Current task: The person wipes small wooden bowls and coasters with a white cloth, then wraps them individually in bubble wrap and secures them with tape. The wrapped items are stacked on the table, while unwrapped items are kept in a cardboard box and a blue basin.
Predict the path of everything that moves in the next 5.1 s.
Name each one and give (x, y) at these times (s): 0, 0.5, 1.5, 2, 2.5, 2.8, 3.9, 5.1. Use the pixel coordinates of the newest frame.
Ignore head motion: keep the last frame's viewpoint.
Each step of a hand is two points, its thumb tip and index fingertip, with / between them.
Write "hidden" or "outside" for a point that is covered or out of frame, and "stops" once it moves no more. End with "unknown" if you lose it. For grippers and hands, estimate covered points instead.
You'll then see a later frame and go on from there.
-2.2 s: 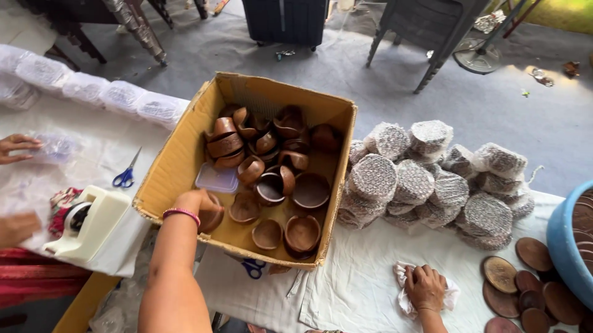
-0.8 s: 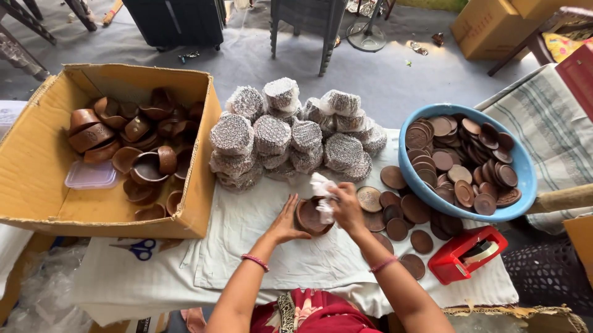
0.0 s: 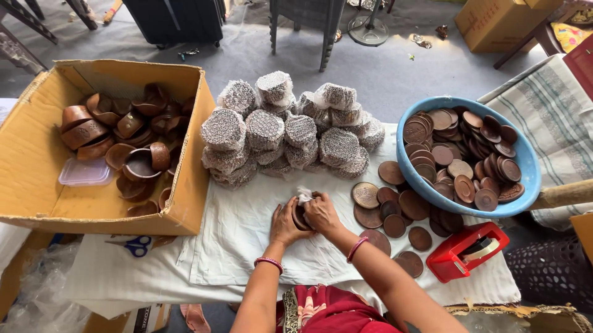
white wiping cloth: (304, 196) (302, 208) (308, 219) (307, 206) (312, 213) (303, 214) (302, 207) (311, 224)
left hand: (318, 232)/(294, 195) (275, 235)/(254, 213) (321, 241)/(293, 196) (318, 238)/(293, 195) (320, 239)/(294, 196) (316, 234)/(290, 196) (316, 238)/(291, 200) (321, 244)/(294, 201)
right hand: (309, 212)/(310, 210) (313, 227)/(303, 220) (315, 226)/(317, 225) (310, 214)/(314, 213) (316, 209)/(314, 201) (307, 230)/(305, 226) (306, 216)/(306, 212) (321, 229)/(319, 223)

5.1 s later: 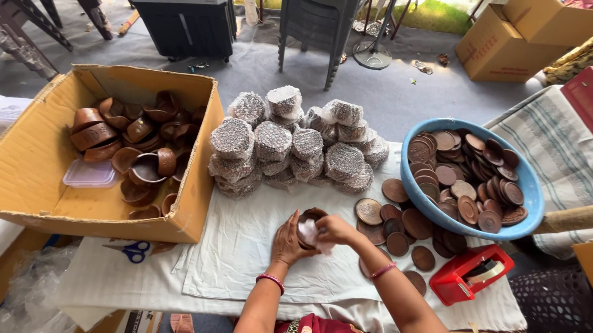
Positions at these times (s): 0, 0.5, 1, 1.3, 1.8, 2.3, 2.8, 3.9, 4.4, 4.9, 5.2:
white wiping cloth: (312, 234) (316, 205) (320, 209) (315, 204) (329, 245) (325, 244) (315, 204) (329, 242) (298, 235) (303, 223) (300, 216)
left hand: (321, 254)/(296, 209) (322, 253)/(297, 210) (322, 252)/(298, 210) (321, 251)/(297, 210) (321, 251)/(301, 212) (319, 245)/(300, 213) (319, 243)/(297, 211) (319, 245)/(295, 207) (305, 233)/(285, 206) (316, 244)/(289, 206) (318, 245)/(293, 208)
right hand: (322, 239)/(320, 233) (320, 212)/(323, 205) (324, 211)/(325, 209) (319, 215)/(319, 206) (327, 219)/(332, 216) (324, 222)/(334, 222) (317, 224)/(318, 197) (325, 237)/(334, 233) (304, 246)/(295, 231) (302, 237)/(299, 230) (304, 225)/(306, 223)

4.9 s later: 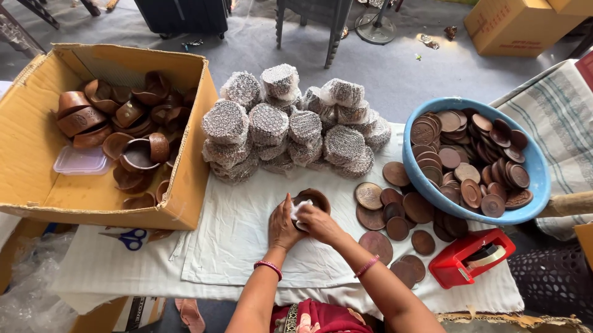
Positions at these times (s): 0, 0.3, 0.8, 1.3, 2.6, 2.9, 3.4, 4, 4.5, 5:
small wooden bowl: (310, 208) (307, 213) (305, 217) (308, 210) (310, 210) (311, 210) (311, 213) (315, 210) (298, 216) (299, 213)
white wiping cloth: (300, 211) (298, 203) (298, 192) (299, 216) (294, 202) (305, 213) (314, 212) (339, 233) (299, 197) (313, 183)
left hand: (313, 231)/(286, 193) (315, 233)/(289, 196) (317, 238)/(290, 198) (314, 233)/(288, 196) (315, 234)/(290, 197) (298, 223)/(289, 197) (314, 235)/(293, 197) (322, 228)/(308, 213) (280, 205)/(291, 206) (281, 204)/(292, 204)
right hand: (299, 225)/(296, 218) (302, 212)/(303, 210) (300, 200)/(304, 190) (310, 224)/(300, 218) (296, 212)/(293, 196) (298, 228)/(296, 220) (316, 234)/(314, 225) (344, 230)/(343, 227) (301, 205)/(306, 200) (298, 199)/(308, 181)

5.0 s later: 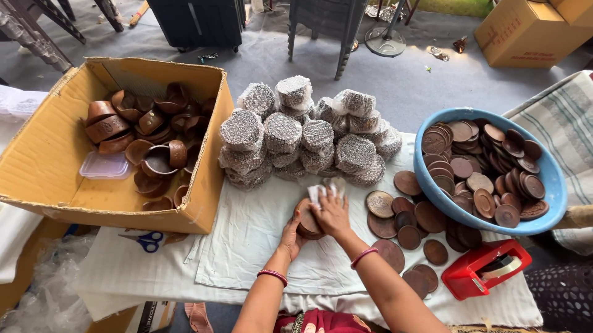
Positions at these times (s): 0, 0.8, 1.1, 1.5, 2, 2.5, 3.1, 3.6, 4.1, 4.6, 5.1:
small wooden bowl: (310, 219) (308, 220) (312, 216) (312, 217) (304, 226) (307, 217) (312, 212) (327, 217) (327, 216) (324, 214) (319, 219)
white wiping cloth: (324, 191) (308, 197) (293, 212) (293, 210) (303, 204) (312, 202) (294, 207) (311, 201) (323, 195) (318, 221) (317, 195)
left hand: (293, 210)/(304, 210) (294, 212)/(301, 210) (286, 210)/(303, 211) (279, 212)/(301, 211) (276, 211)/(301, 213) (279, 208)/(302, 211) (282, 208)/(300, 208) (287, 195)/(313, 205) (286, 193)/(315, 201) (300, 196)/(317, 203) (308, 201)/(316, 201)
right hand: (310, 205)/(320, 188) (311, 205)/(316, 190) (290, 234)/(290, 212) (287, 229)/(294, 206) (297, 221)/(308, 196) (302, 221)/(316, 197) (301, 214)/(306, 196) (310, 215)/(308, 209) (304, 216)/(305, 210) (313, 238)/(317, 218) (314, 199)/(319, 196)

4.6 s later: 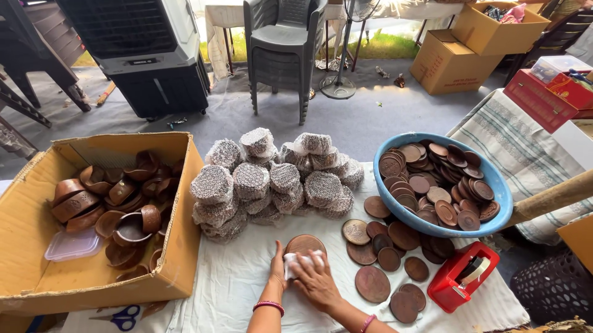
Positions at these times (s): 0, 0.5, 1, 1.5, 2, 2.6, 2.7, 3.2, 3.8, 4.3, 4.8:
white wiping cloth: (298, 263) (294, 236) (292, 254) (306, 257) (308, 240) (316, 241) (307, 241) (311, 241) (315, 255) (308, 237) (319, 232)
left hand: (278, 240)/(296, 244) (286, 244)/(295, 242) (270, 244)/(298, 247) (280, 244)/(292, 245) (273, 246)/(295, 244) (276, 245)/(296, 244) (283, 244)/(295, 242) (268, 245)/(292, 244) (273, 245)/(293, 247) (265, 245)/(289, 243) (262, 248)/(288, 245)
right hand: (297, 281)/(297, 259) (291, 240)/(297, 237) (281, 274)/(285, 256) (298, 277)/(312, 251) (284, 251)/(289, 234) (283, 241)/(288, 237) (296, 239)/(299, 234) (281, 250)/(280, 239) (295, 264)/(294, 246) (289, 241)/(292, 227) (297, 233)/(304, 222)

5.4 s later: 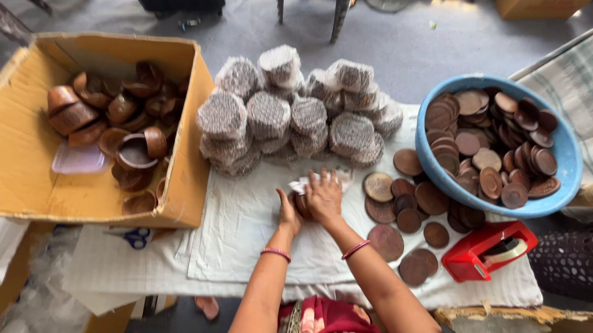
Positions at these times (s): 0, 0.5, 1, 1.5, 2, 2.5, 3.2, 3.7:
white wiping cloth: (320, 181) (318, 196) (319, 183) (327, 186) (309, 190) (304, 189) (309, 182) (325, 185)
left hand: (276, 188)/(303, 184) (276, 188)/(305, 184) (274, 191)/(302, 186) (275, 190)/(303, 185) (275, 190)/(302, 186) (275, 188)/(301, 184) (277, 189)/(302, 183) (304, 194)/(303, 186)
right hand: (308, 185)/(314, 172) (324, 193)/(319, 183) (316, 188)/(325, 169) (325, 187)/(336, 170) (307, 198)/(311, 178) (303, 194)/(311, 173) (310, 178)/(317, 173) (324, 183)/(331, 177)

